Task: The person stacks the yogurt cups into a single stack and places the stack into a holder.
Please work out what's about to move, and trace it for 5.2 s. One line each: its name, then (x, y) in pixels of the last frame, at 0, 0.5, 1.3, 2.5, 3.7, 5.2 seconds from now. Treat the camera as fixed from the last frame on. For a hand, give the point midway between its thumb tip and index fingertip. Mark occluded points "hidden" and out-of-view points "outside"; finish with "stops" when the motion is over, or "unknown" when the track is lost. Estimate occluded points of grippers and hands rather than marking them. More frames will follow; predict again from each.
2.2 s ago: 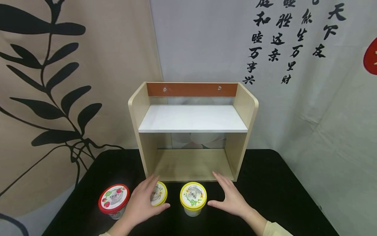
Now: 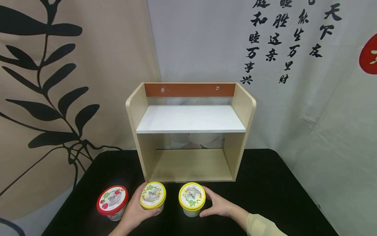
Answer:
yellow-lidded yogurt cup: (153, 198) (153, 198) (153, 197) (158, 190) (176, 178) (192, 185)
yellow-lidded yogurt cup: (192, 199) (192, 200) (192, 200) (192, 200) (192, 201) (192, 207)
left hand: (150, 194) (150, 194) (150, 193) (154, 186) (173, 175) (189, 181)

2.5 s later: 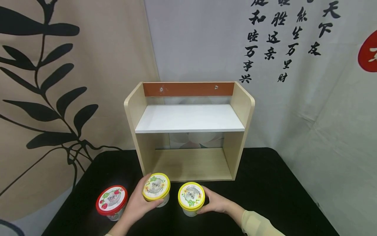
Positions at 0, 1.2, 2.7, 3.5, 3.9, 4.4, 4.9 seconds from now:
yellow-lidded yogurt cup: (157, 189) (175, 178) (191, 185) stops
yellow-lidded yogurt cup: (191, 199) (191, 200) (191, 207) stops
left hand: (153, 186) (172, 174) (189, 181) (187, 180) (183, 182) (175, 185) (167, 185)

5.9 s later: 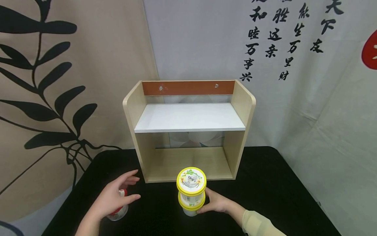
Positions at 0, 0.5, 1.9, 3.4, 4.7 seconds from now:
red-lidded yogurt cup: (118, 209) (118, 209) (118, 209) (114, 201) (114, 200)
left hand: (136, 182) (117, 181) (98, 195) (104, 198) (105, 197)

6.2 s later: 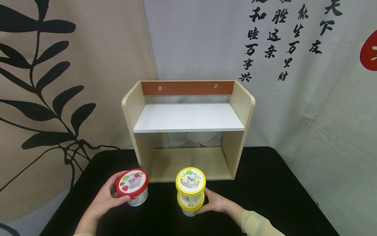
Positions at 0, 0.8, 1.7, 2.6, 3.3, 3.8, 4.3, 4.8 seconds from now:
red-lidded yogurt cup: (133, 187) (148, 172) (172, 164) (190, 168) stops
left hand: (125, 182) (139, 167) (164, 160) (183, 162) (184, 164) (181, 165) (173, 166) (159, 163)

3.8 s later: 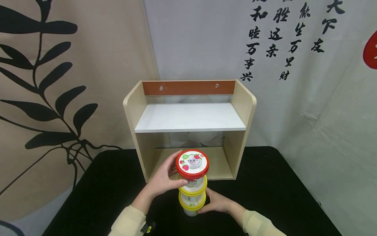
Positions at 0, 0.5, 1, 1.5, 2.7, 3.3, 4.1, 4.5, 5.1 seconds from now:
yellow-lidded yogurt cup: (193, 189) (193, 189) (193, 189) (193, 189) (193, 189) (193, 189) (192, 189) (192, 186) (194, 178)
yellow-lidded yogurt cup: (192, 208) (192, 208) (192, 208) (192, 208) (192, 208) (192, 208) (192, 207) (192, 205) (194, 198)
red-lidded yogurt cup: (193, 169) (192, 169) (192, 169) (192, 169) (192, 169) (192, 169) (192, 168) (192, 164) (194, 155)
left hand: (182, 165) (174, 166) (160, 163) (146, 159) (132, 141) (134, 139) stops
right hand: (192, 198) (192, 196) (192, 196) (193, 196) (191, 197) (190, 197) (191, 196) (192, 193) (193, 187)

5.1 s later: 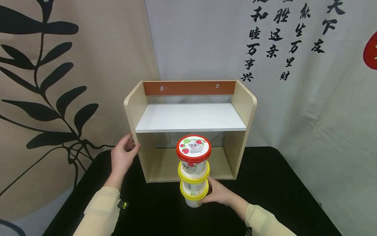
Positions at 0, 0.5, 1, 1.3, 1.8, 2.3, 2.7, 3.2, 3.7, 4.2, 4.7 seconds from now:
yellow-lidded yogurt cup: (194, 178) (196, 171) (197, 165) (197, 160) (201, 146) (200, 133) (200, 123) (199, 110) (199, 101) (197, 95) (196, 93)
yellow-lidded yogurt cup: (194, 198) (196, 193) (197, 188) (197, 183) (200, 170) (200, 158) (200, 149) (199, 137) (198, 128) (197, 121) (196, 118)
red-lidded yogurt cup: (194, 155) (196, 147) (197, 140) (198, 133) (202, 116) (202, 101) (201, 90) (200, 76) (199, 66) (196, 61) (195, 61)
right hand: (193, 187) (195, 182) (196, 178) (197, 173) (199, 162) (199, 151) (199, 142) (198, 131) (197, 122) (195, 116) (193, 114)

